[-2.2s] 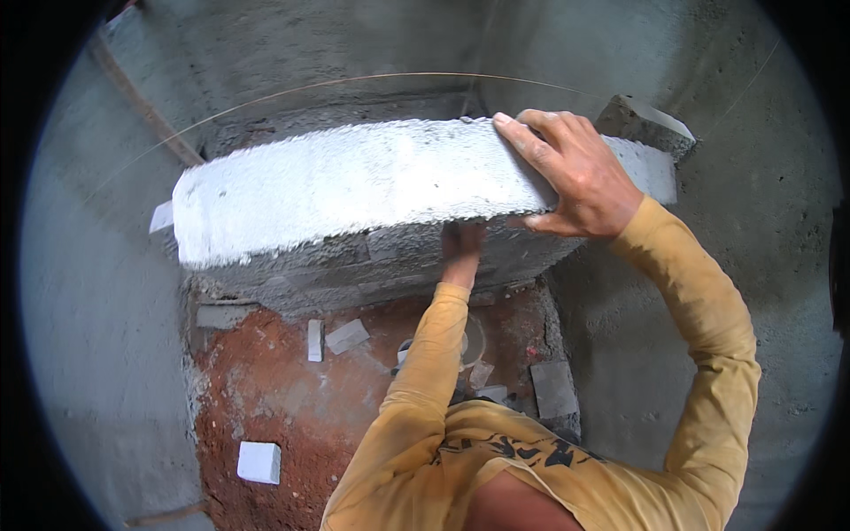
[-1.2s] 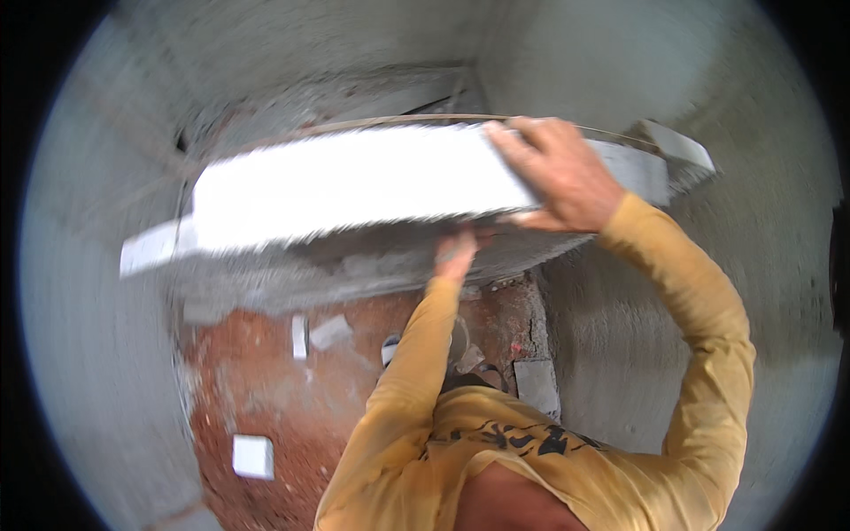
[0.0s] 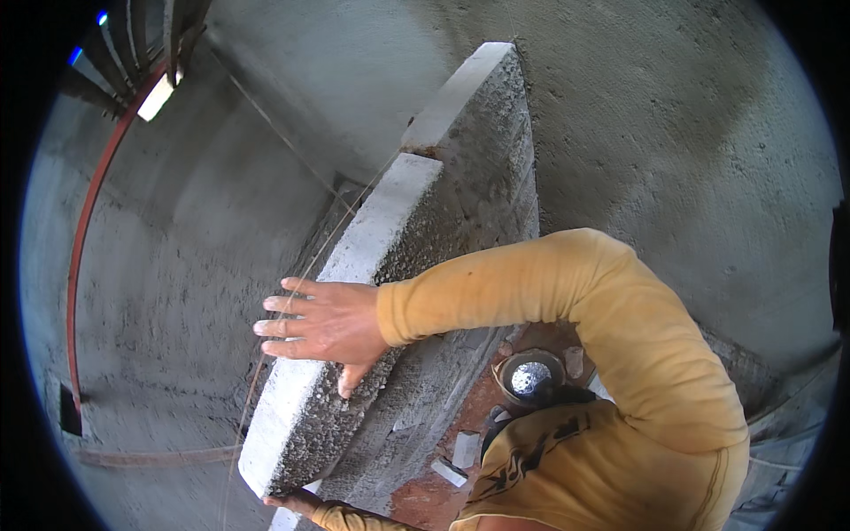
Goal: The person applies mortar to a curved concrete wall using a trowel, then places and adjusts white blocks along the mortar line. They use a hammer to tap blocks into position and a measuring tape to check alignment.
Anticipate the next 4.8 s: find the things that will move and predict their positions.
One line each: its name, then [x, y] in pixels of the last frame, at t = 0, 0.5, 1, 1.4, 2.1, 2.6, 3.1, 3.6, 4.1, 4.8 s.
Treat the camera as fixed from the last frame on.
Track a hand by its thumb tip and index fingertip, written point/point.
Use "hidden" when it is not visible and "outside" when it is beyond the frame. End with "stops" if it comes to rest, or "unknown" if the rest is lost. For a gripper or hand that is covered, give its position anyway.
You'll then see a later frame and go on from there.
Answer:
large white block with mortar-coated side: [348, 325] [353, 331] [354, 330] [340, 362] [321, 394] [338, 386] [286, 429] [297, 419] [311, 407] [340, 416]
left hand: [253, 500]/[252, 473] [263, 493]/[259, 466] [266, 493]/[261, 466] [274, 495]/[267, 460] [291, 488]/[270, 458] [297, 492]/[262, 457] [281, 513]/[254, 465] [296, 503]/[262, 460] [310, 488]/[267, 451] [329, 488]/[285, 440]
right hand: [347, 388]/[274, 341] [347, 372]/[306, 310] [348, 372]/[307, 311] [354, 360]/[303, 306] [369, 415]/[306, 373] [394, 295]/[360, 241] [308, 460]/[278, 442] [300, 486]/[270, 466] [297, 469]/[280, 465] [309, 461]/[279, 425]

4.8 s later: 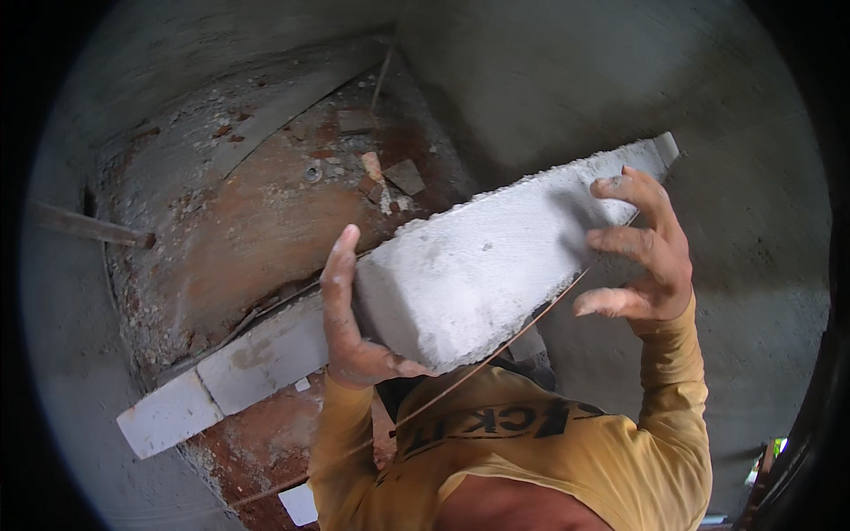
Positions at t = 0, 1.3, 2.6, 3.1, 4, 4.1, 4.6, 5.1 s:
large white block with mortar-coated side: [485, 259] [499, 215] [499, 215] [499, 215] [505, 219] [521, 213] [523, 253] [533, 265]
hatchet hammer with metal handle: hidden hidden [456, 388] [470, 426] [790, 245] [779, 148] [466, 142] [419, 124]
left hand: [437, 376]/[346, 246] [265, 252]/[215, 233] [276, 441]/[261, 423] [322, 435]/[305, 424] [431, 348]/[328, 267] [439, 354]/[333, 267] [458, 361]/[361, 277] [461, 363]/[366, 279]
right hand: [577, 316]/[598, 241] [499, 436]/[498, 441] [446, 389]/[449, 395] [466, 431]/[467, 430] [791, 320]/[788, 288] [817, 243]/[806, 213] [525, 107]/[562, 114] [495, 92]/[499, 77]

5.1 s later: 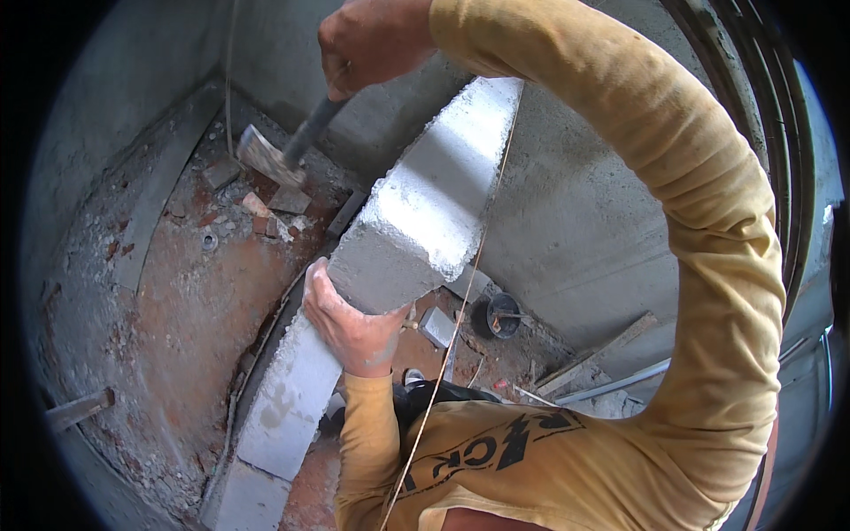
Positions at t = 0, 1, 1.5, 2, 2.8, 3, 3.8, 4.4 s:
large white block with mortar-coated side: [432, 199] [401, 163] [389, 146] [385, 149] [377, 149] [370, 152] [371, 156] [357, 160]
hatchet hammer with metal handle: [305, 135] [575, 146] [472, 148] [463, 156] [468, 176] [445, 164] [447, 167] [465, 174]
left hand: [421, 290]/[321, 265] [364, 283]/[284, 267] [330, 283]/[249, 278] [320, 282]/[251, 277] [336, 312]/[304, 283] [332, 310]/[301, 281] [337, 306]/[309, 281] [333, 309]/[268, 269]
right hand: [351, 88]/[349, 76] [565, 155]/[548, 153] [472, 152]/[456, 154] [457, 161]/[443, 165] [458, 176]/[443, 177] [442, 168]/[427, 175] [437, 171]/[424, 178] [459, 184]/[448, 189]

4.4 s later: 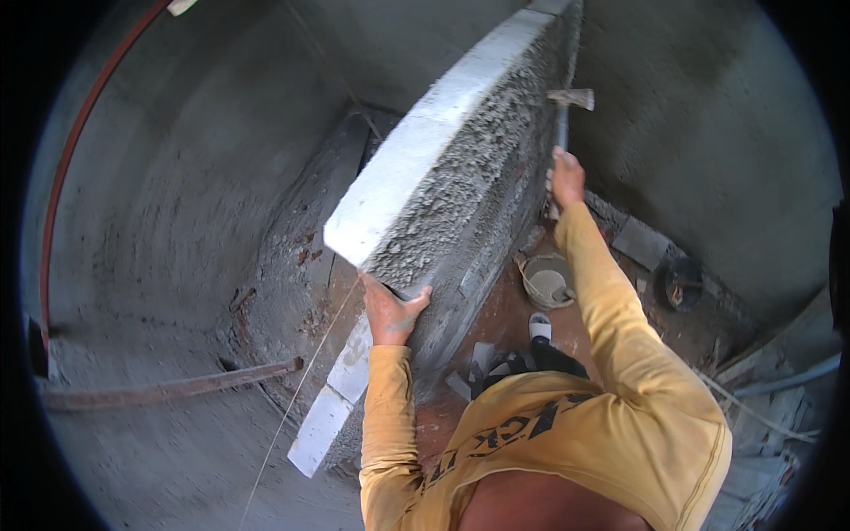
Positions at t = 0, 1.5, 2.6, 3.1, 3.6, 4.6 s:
large white block with mortar-coated side: [438, 159] [452, 157] [445, 161] [438, 129] stops
hatchet hammer with metal handle: [560, 135] [441, 161] [445, 145] [601, 325] [643, 436] [580, 480]
left hand: [427, 292]/[369, 266] [427, 289]/[355, 263] [435, 279]/[365, 252] [474, 440]/[464, 438] [468, 468]/[457, 467] [410, 456]/[404, 457]
right hand: [555, 149]/[551, 156] [503, 181]/[496, 153] [500, 164]/[498, 136] [600, 345]/[605, 339] [637, 454]/[643, 456] [574, 490]/[582, 485]

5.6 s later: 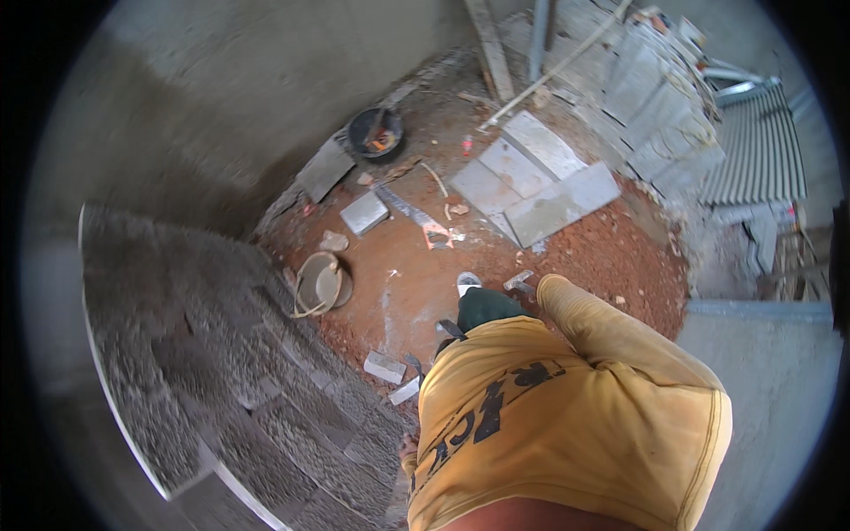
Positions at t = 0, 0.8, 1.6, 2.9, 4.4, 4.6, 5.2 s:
hatchet hammer with metal handle: [523, 285] [525, 282] [533, 227] hidden hidden hidden hidden
white rectangular concrete block: [653, 126] [653, 126] [653, 126] [653, 126] [629, 103] [630, 110] [615, 103]
left hand: [402, 429]/[408, 437] [337, 301]/[333, 307] [385, 141]/[375, 145] [538, 60]/[531, 60] [598, 57]/[587, 58] [604, 77]/[591, 79] [633, 66]/[627, 53]
right hand: [527, 298]/[533, 290] [526, 283]/[526, 288] [531, 234]/[526, 242] [590, 187]/[593, 191] [650, 69]/[652, 64] [653, 74]/[652, 68] [635, 64]/[632, 55]

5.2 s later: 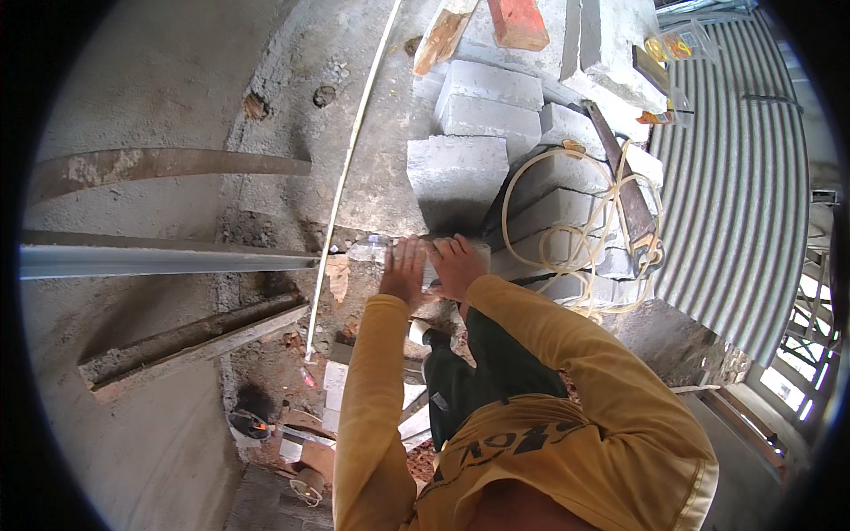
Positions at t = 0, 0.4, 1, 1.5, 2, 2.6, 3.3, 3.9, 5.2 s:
white rectangular concrete block: [441, 265] [454, 261] [473, 229] [396, 308] [327, 436] [333, 442] [297, 485] [351, 515] [269, 482]
left hand: [438, 293]/[421, 241] [423, 267]/[423, 243] [438, 258]/[434, 244] [374, 396]/[348, 389] [341, 492]/[326, 499] [325, 494]/[315, 499] [310, 516]/[308, 523] outside [265, 514]/[251, 510]
right hand: [440, 288]/[434, 242] [469, 289]/[458, 236] [485, 286]/[464, 244] [393, 385]/[350, 376] [319, 477]/[307, 490] [296, 486]/[298, 492] [286, 516]/[293, 523] outside [261, 512]/[249, 506]

